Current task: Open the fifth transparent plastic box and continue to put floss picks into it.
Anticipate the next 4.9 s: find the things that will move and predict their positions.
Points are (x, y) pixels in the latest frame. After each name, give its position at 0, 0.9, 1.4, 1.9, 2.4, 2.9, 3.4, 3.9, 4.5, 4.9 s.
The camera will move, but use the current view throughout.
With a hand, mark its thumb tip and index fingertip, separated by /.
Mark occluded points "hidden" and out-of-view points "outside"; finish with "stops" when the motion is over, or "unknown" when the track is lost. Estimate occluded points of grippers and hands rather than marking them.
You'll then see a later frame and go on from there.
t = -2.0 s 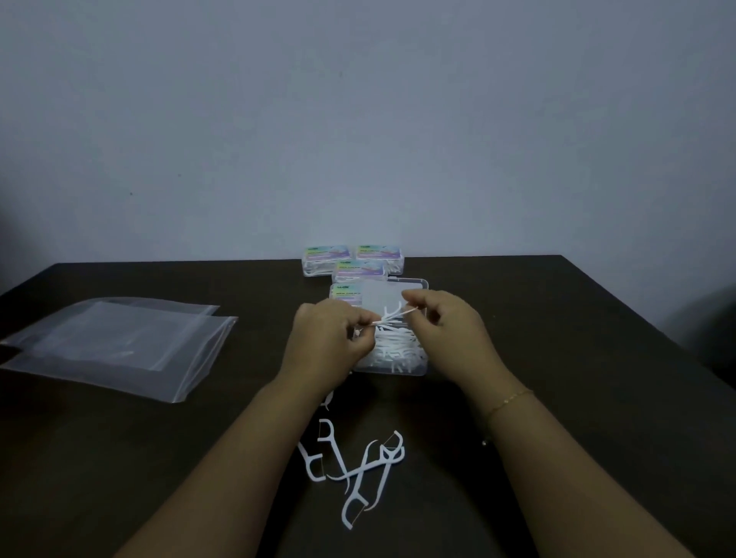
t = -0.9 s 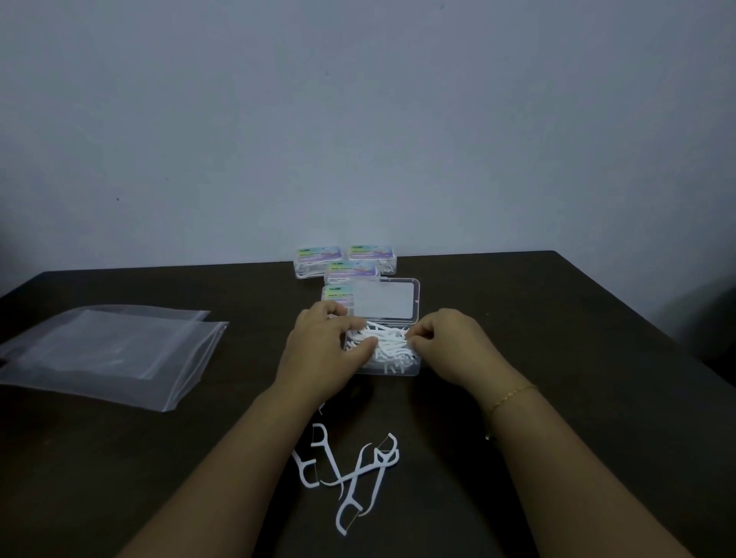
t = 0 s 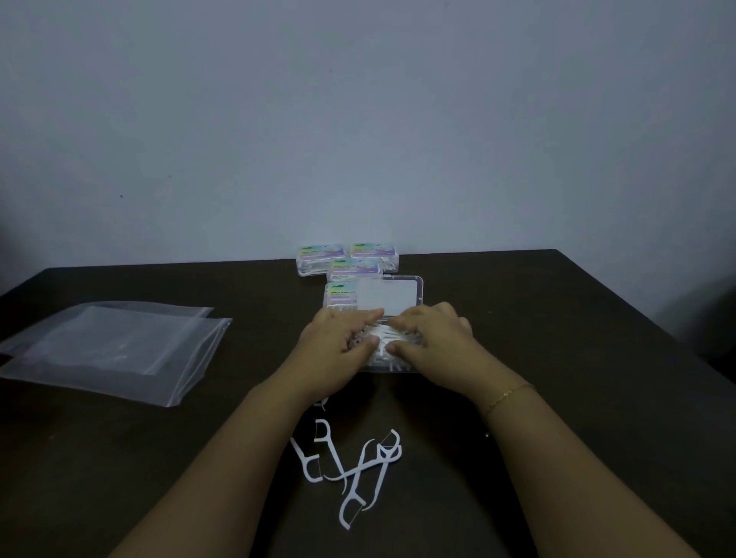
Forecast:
bunch of white floss picks: (327, 395) (327, 395) (327, 395) (326, 418) (327, 463) (337, 454) (334, 447) (322, 430) (332, 399) (340, 334)
pair of white floss picks: (382, 461) (382, 461) (382, 461) (375, 453) (407, 442) (416, 442) (406, 422) (417, 373) (407, 316) (386, 326)
white floss pick: (355, 487) (355, 487) (355, 487) (363, 467) (383, 438) (392, 442) (384, 425) (389, 388) (412, 397) (412, 397)
left hand: (373, 333)/(380, 300) (347, 315)/(349, 302) (287, 439)/(338, 387) (326, 431)/(331, 407) (310, 428)/(319, 397) (316, 421)/(313, 413) (322, 422)/(320, 412) (314, 417)/(308, 409) (319, 402)/(323, 394) (325, 338)/(338, 330)
right hand: (385, 336)/(382, 308) (400, 328)/(389, 317) (378, 481)/(342, 438) (372, 448)/(366, 437) (419, 433)/(416, 436) (432, 436)/(433, 416) (418, 434)/(424, 432) (424, 380)/(411, 371) (419, 323)/(404, 312) (393, 330)/(378, 316)

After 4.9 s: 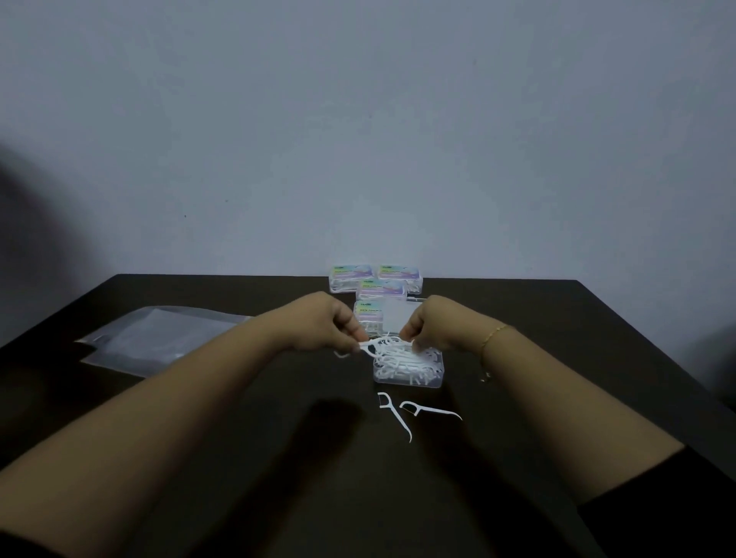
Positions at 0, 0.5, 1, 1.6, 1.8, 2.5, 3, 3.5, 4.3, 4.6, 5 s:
bunch of white floss picks: (370, 345) (413, 336) hidden hidden hidden hidden hidden hidden hidden hidden hidden
pair of white floss picks: (408, 343) (434, 337) hidden hidden hidden hidden hidden hidden hidden hidden hidden
white floss pick: (430, 410) (430, 410) (430, 410) (430, 410) (430, 410) (430, 410) (430, 410) (430, 410) (427, 407) (429, 407) (422, 352)
left hand: (355, 349)/(366, 343) (402, 336)/(409, 327) (377, 321)/(378, 311) (387, 339)/(379, 314) (394, 345)/(387, 315) (385, 349)/(374, 308) (409, 362)/(354, 305) (408, 364)/(359, 303) (394, 412)/(402, 405) (377, 415)/(376, 416) (371, 414)/(371, 413)
right hand: (414, 346)/(401, 333) (445, 347)/(435, 327) (433, 337)/(425, 325) (423, 341)/(420, 323) (418, 353)/(415, 335) (434, 328)/(426, 319) (431, 335)/(440, 311) (430, 335)/(428, 315) (437, 409)/(438, 410) (451, 409)/(448, 414) (445, 356)/(450, 364)

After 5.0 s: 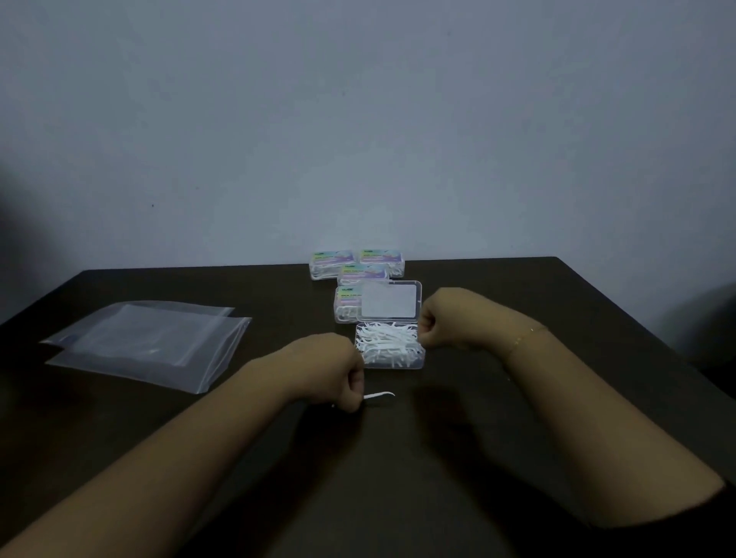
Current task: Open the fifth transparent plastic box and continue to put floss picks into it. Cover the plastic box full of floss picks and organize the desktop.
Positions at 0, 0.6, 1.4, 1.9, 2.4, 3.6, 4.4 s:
transparent floss pick box: (390, 344) (390, 344) (390, 342) (388, 346) (388, 346) (384, 347) (417, 327)
white floss pick: (368, 397) (389, 337) hidden hidden hidden hidden hidden
left hand: (355, 399)/(354, 399) (379, 330)/(380, 326) (393, 367)/(337, 286) (389, 360)/(360, 293) (385, 358)/(377, 309) (364, 355)/(367, 316) (366, 309)/(371, 277)
right hand: (427, 338)/(432, 345) (421, 312)/(421, 313) (412, 286)/(427, 258) (419, 339)/(411, 326) (422, 353)/(413, 338) (413, 354)/(402, 336) (420, 331)/(412, 316)

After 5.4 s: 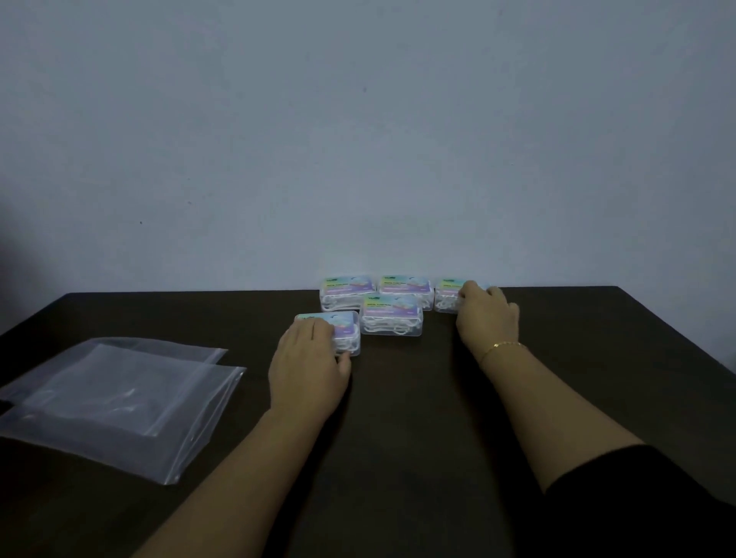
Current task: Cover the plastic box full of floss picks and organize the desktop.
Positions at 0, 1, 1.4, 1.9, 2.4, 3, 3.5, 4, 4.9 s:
transparent floss pick box: (462, 296) (440, 295) stops
transparent floss pick box: (329, 334) (343, 312) (353, 273) (363, 274) stops
transparent floss pick box: (391, 315) (413, 311) (428, 270) (416, 272) stops
clear plastic bags: (118, 403) (118, 403) (118, 403) (118, 403) (118, 403) (118, 403) (130, 400) (140, 394) (146, 384)
left hand: (347, 347)/(333, 325) (342, 314)/(345, 284) (350, 274)/(354, 255) (358, 281)/(363, 256) (365, 289)/(362, 247) (232, 355)/(233, 305) (129, 444)/(129, 391) (132, 419)/(123, 370) (121, 432)/(139, 384)
right hand: (476, 305)/(465, 295) (417, 319)/(414, 303) (426, 273)/(424, 263) (418, 273)/(418, 270) (425, 279)/(420, 249) (296, 350)/(289, 316) (178, 409)/(204, 368) (200, 384)/(215, 377) (199, 369)/(210, 367)

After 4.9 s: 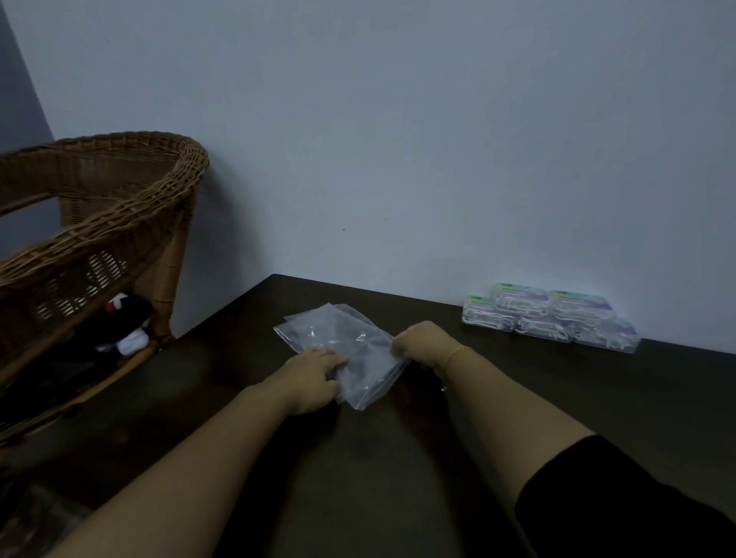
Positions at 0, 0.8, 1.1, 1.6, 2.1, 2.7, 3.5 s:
clear plastic bags: (343, 352) (437, 369) (467, 392) (453, 420) (396, 419) (263, 464) outside
left hand: (340, 381)/(347, 350) (423, 355)/(422, 382) (444, 343)/(426, 402) (442, 425)/(446, 441) (375, 395)/(357, 373) (223, 513)/(175, 349) outside
right hand: (394, 349)/(398, 350) (642, 314)/(508, 323) (527, 391)/(503, 398) (517, 432)/(492, 442) (462, 464)/(447, 393) (312, 466)/(303, 464) outside/(160, 463)

